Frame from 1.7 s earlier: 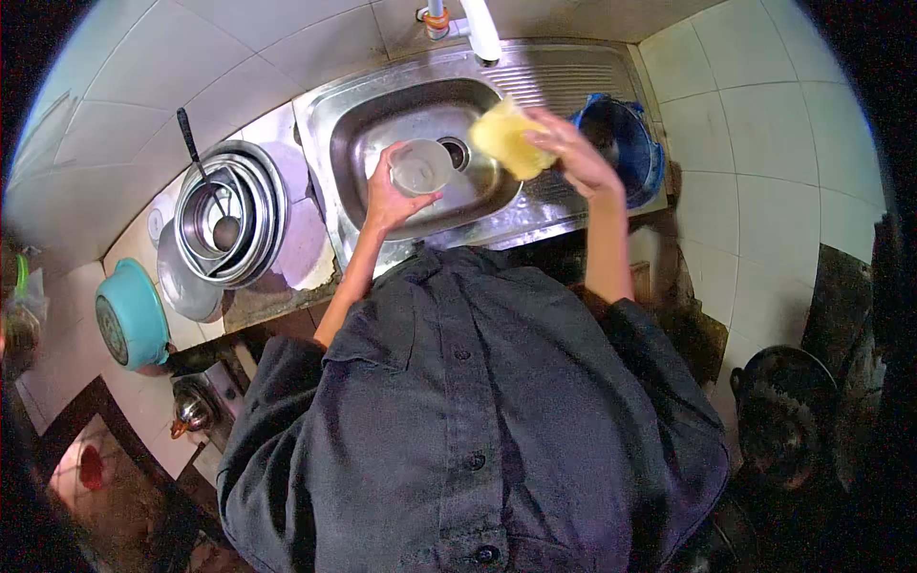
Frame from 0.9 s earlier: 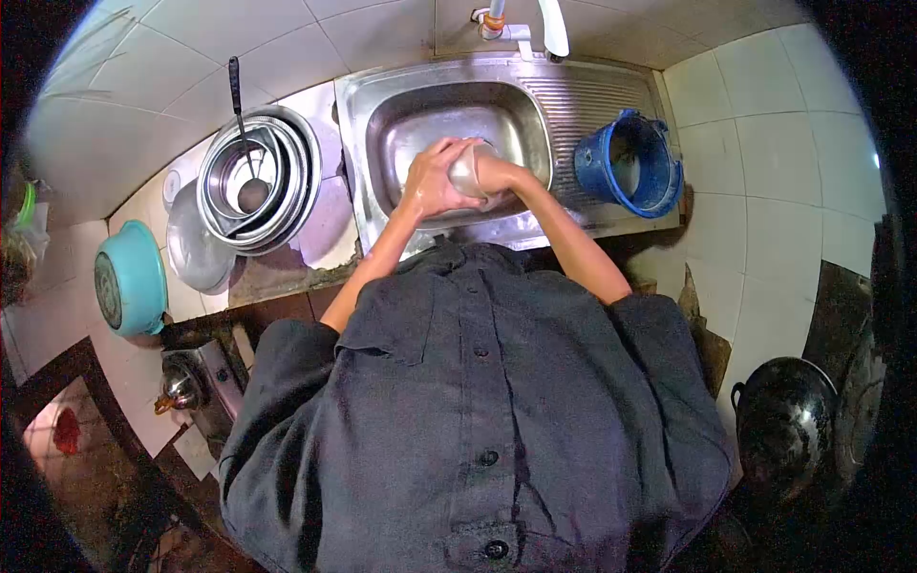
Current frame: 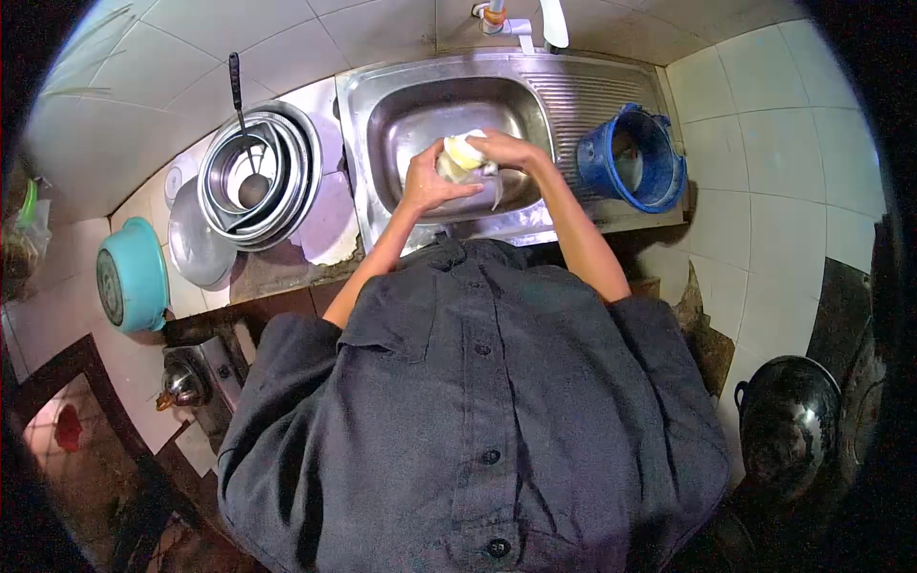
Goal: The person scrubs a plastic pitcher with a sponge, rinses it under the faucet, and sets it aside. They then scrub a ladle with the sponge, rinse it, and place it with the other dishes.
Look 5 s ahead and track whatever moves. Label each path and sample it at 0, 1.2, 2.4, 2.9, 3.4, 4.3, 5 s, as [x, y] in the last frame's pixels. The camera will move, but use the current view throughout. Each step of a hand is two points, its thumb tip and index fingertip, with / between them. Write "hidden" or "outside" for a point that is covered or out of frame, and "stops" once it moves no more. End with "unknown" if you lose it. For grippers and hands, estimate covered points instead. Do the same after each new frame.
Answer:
clear plastic pitcher: [460, 166] [468, 165] [459, 164] [453, 142] [468, 155] [463, 140] [459, 135]
yellow and green sponge: [463, 150] [458, 168] hidden [446, 153] [464, 147] [499, 139] [495, 137]
left hand: [479, 185]/[460, 142] [460, 130]/[463, 134] [446, 129]/[461, 148] [439, 121]/[445, 111] [459, 118]/[472, 140] [441, 119]/[444, 128] [431, 110]/[435, 116]
right hand: [462, 141]/[456, 150] [476, 168]/[463, 159] [469, 191]/[446, 178] [463, 139]/[452, 129] [474, 175]/[453, 158] [499, 130]/[500, 136] [491, 125]/[495, 131]

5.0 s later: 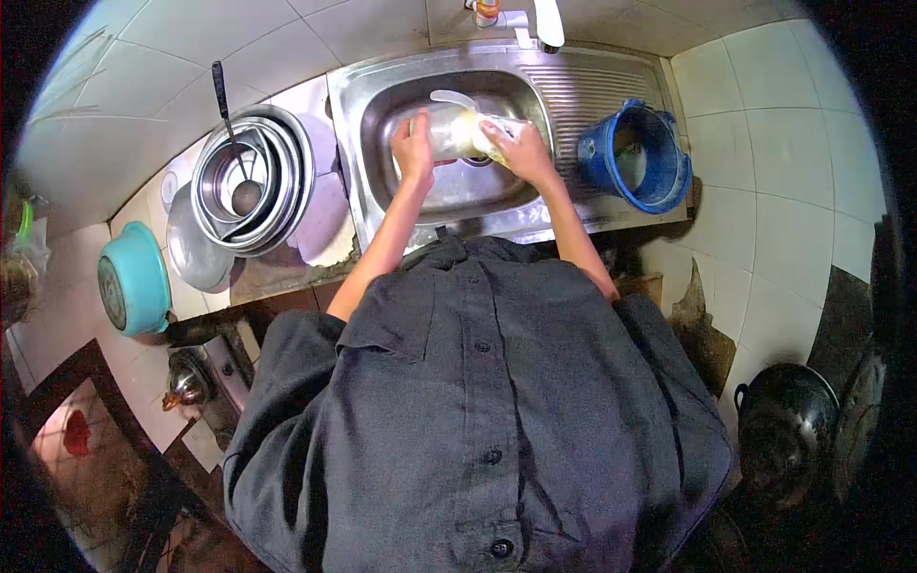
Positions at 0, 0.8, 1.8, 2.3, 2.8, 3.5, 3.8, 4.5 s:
clear plastic pitcher: [453, 135] [446, 131] [453, 128] [456, 134] [460, 133] [478, 138] [495, 149] [473, 153]
yellow and green sponge: [490, 138] [478, 134] [481, 99] [492, 98] [482, 115] hidden hidden hidden
left hand: [422, 110]/[427, 115] [419, 109]/[446, 113] [435, 107]/[470, 108] [424, 111]/[454, 110] [432, 113]/[465, 116] [451, 106]/[458, 108] [465, 119]/[477, 116] [458, 122]/[458, 125]
right hand: [485, 126]/[490, 131] [478, 134]/[485, 126] [495, 91]/[473, 91] [482, 88]/[483, 96] [471, 104]/[493, 121] [479, 152]/[484, 135] [483, 148]/[476, 138] [465, 167]/[453, 142]

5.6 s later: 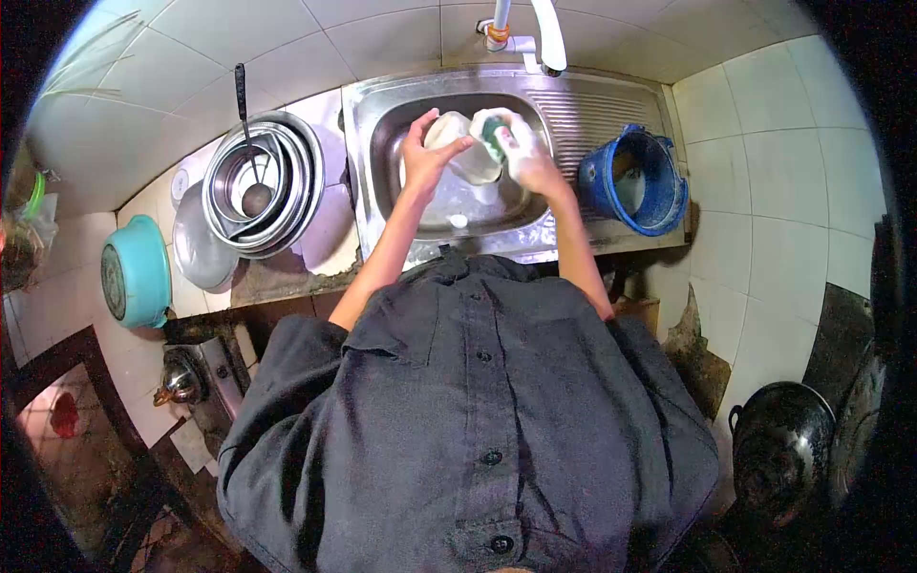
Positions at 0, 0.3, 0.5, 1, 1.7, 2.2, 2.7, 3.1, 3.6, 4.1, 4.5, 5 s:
clear plastic pitcher: [461, 149] [450, 156] [457, 165] [460, 158] [457, 160] [446, 164] [433, 181] [418, 164] [420, 157] [428, 173] [412, 170] [408, 173]
yellow and green sponge: [493, 135] [480, 140] [489, 133] [477, 121] [478, 135] [458, 131] [438, 156] [445, 160] [475, 151] [454, 153] [447, 159] [459, 174]
left hand: [471, 141]/[441, 113] [449, 138]/[433, 111] [453, 149]/[446, 115] [446, 128]/[442, 114] [451, 139]/[463, 139] [467, 188]/[441, 139] [442, 205]/[426, 147] [435, 178]/[424, 147] [442, 174]/[411, 133] [398, 143]/[432, 150] [386, 144]/[422, 149] [386, 137]/[425, 148]
right hand: [500, 132]/[500, 115] [485, 152]/[485, 118] [493, 135]/[496, 108] [474, 131]/[482, 105] [478, 145]/[482, 123] [463, 137]/[459, 112] [435, 157]/[430, 136] [460, 163]/[459, 144] [476, 146]/[471, 140] [452, 148]/[455, 136] [447, 160]/[452, 142] [460, 164]/[466, 152]

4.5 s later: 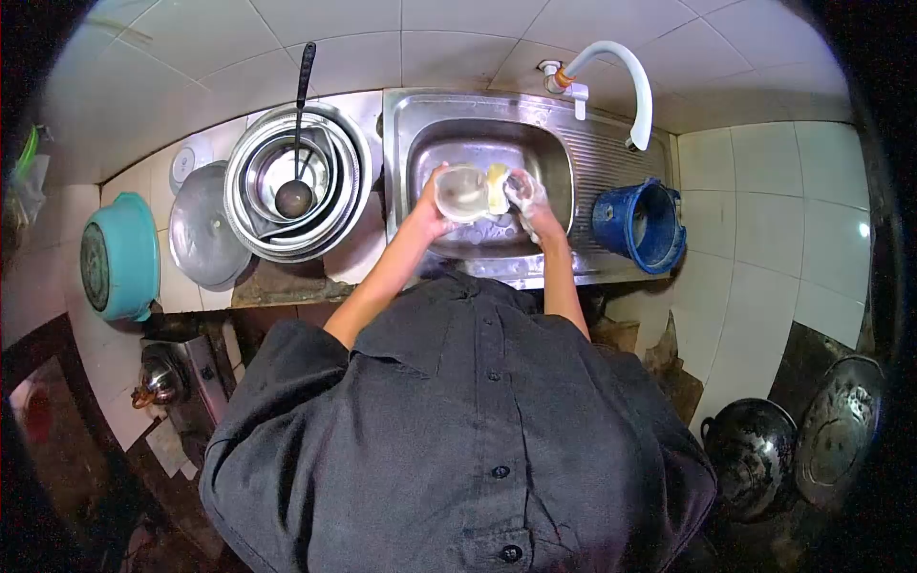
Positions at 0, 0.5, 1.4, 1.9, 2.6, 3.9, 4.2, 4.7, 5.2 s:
clear plastic pitcher: [463, 193] [470, 199] [481, 202] [486, 179] [514, 146] [489, 148] [498, 153] [496, 164] [502, 165]
yellow and green sponge: [500, 189] [510, 205] [523, 244] [527, 213] [531, 191] [528, 183] [542, 181] [552, 184] [538, 168]
left hand: [441, 163]/[474, 174] [456, 160]/[487, 177] [481, 172]/[500, 183] [476, 153]/[499, 161] [516, 198]/[500, 126] [498, 175]/[462, 136] [509, 183]/[470, 142] [480, 164]/[494, 155] [493, 157]/[505, 150]
right hand: [502, 190]/[505, 174] [517, 198]/[515, 184] [525, 256]/[521, 228] [522, 224]/[532, 200] [532, 201]/[525, 181] [530, 194]/[530, 178] [538, 193]/[549, 171] [548, 195]/[562, 173] [545, 181]/[555, 171]

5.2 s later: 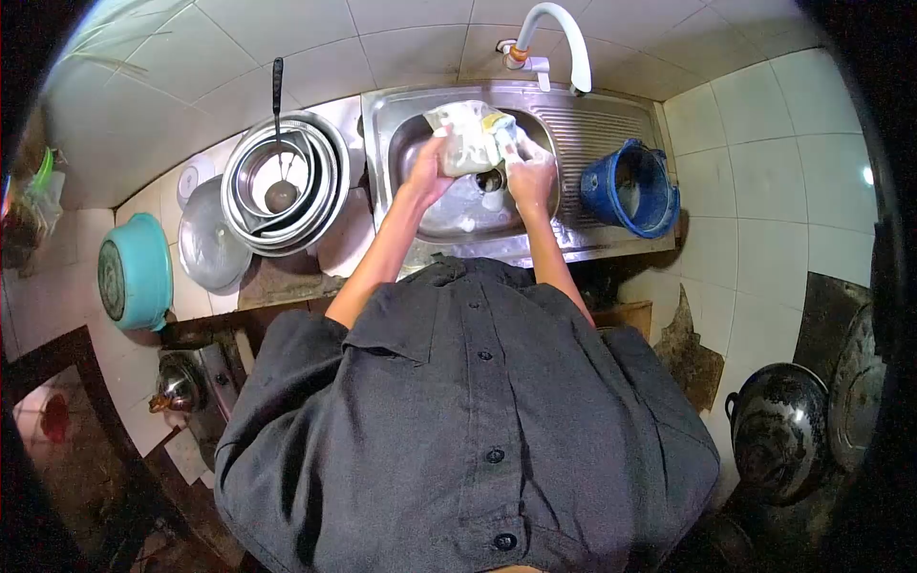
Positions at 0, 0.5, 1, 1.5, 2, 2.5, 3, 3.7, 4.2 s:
clear plastic pitcher: [461, 138] [442, 134] [438, 145] [426, 134] [447, 136] [480, 139] [492, 134] [467, 125] [457, 126]
yellow and green sponge: [499, 136] [461, 150] [480, 153] [442, 153] [497, 154] [510, 175] [531, 154] [499, 129] [485, 137]
left hand: [449, 130]/[464, 125] [442, 132]/[459, 131] [436, 141]/[447, 130] [438, 125]/[459, 129] [457, 131]/[451, 120] [512, 169]/[459, 118] [505, 159]/[489, 124] [451, 112]/[468, 113] [465, 129]/[470, 124]
right hand: [506, 147]/[517, 137] [464, 155]/[474, 138] [483, 154]/[488, 141] [448, 171]/[456, 144] [502, 159]/[497, 150] [519, 170]/[501, 163] [535, 148]/[522, 143] [507, 132]/[511, 113] [490, 153]/[496, 125]

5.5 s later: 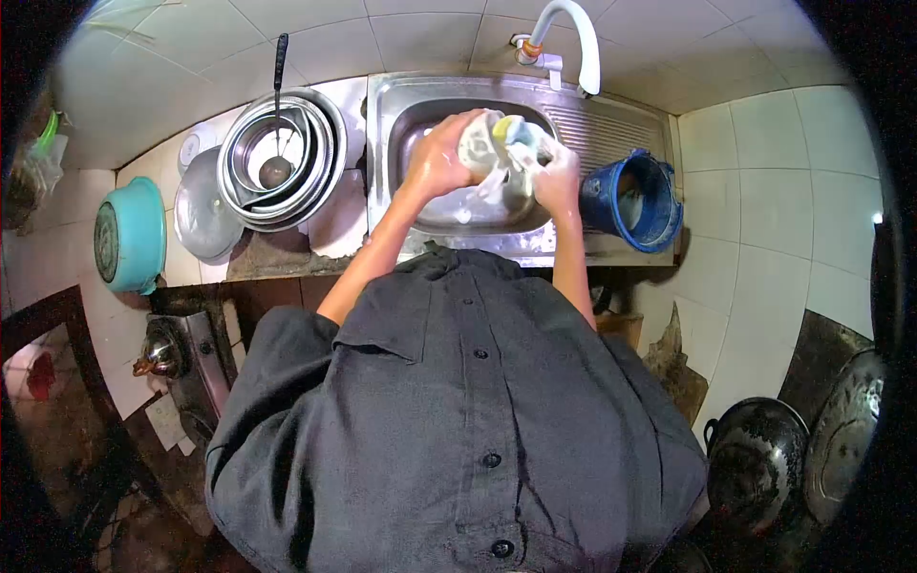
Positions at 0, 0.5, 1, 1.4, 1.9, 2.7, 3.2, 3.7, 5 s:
clear plastic pitcher: [484, 148] [492, 151] [483, 142] [460, 133] [463, 140] [487, 143] [484, 139] [485, 133] [488, 157]
yellow and green sponge: [516, 139] [508, 157] [486, 161] [534, 132] [495, 116] [527, 133] [517, 141] [532, 137] hidden
left hand: [490, 165]/[481, 111] [495, 175]/[475, 108] [470, 134]/[469, 110] [440, 117]/[451, 113] [479, 138]/[469, 106] [509, 173]/[498, 114] [498, 166]/[494, 107] [510, 161]/[492, 107] [472, 133]/[468, 131]
right hand: [520, 154]/[524, 134] [514, 172]/[508, 160] [510, 155]/[515, 144] [544, 139]/[543, 123] [508, 140]/[517, 118] [536, 137]/[535, 117] [530, 148]/[533, 105] [545, 144]/[540, 114] [479, 178]/[468, 149]

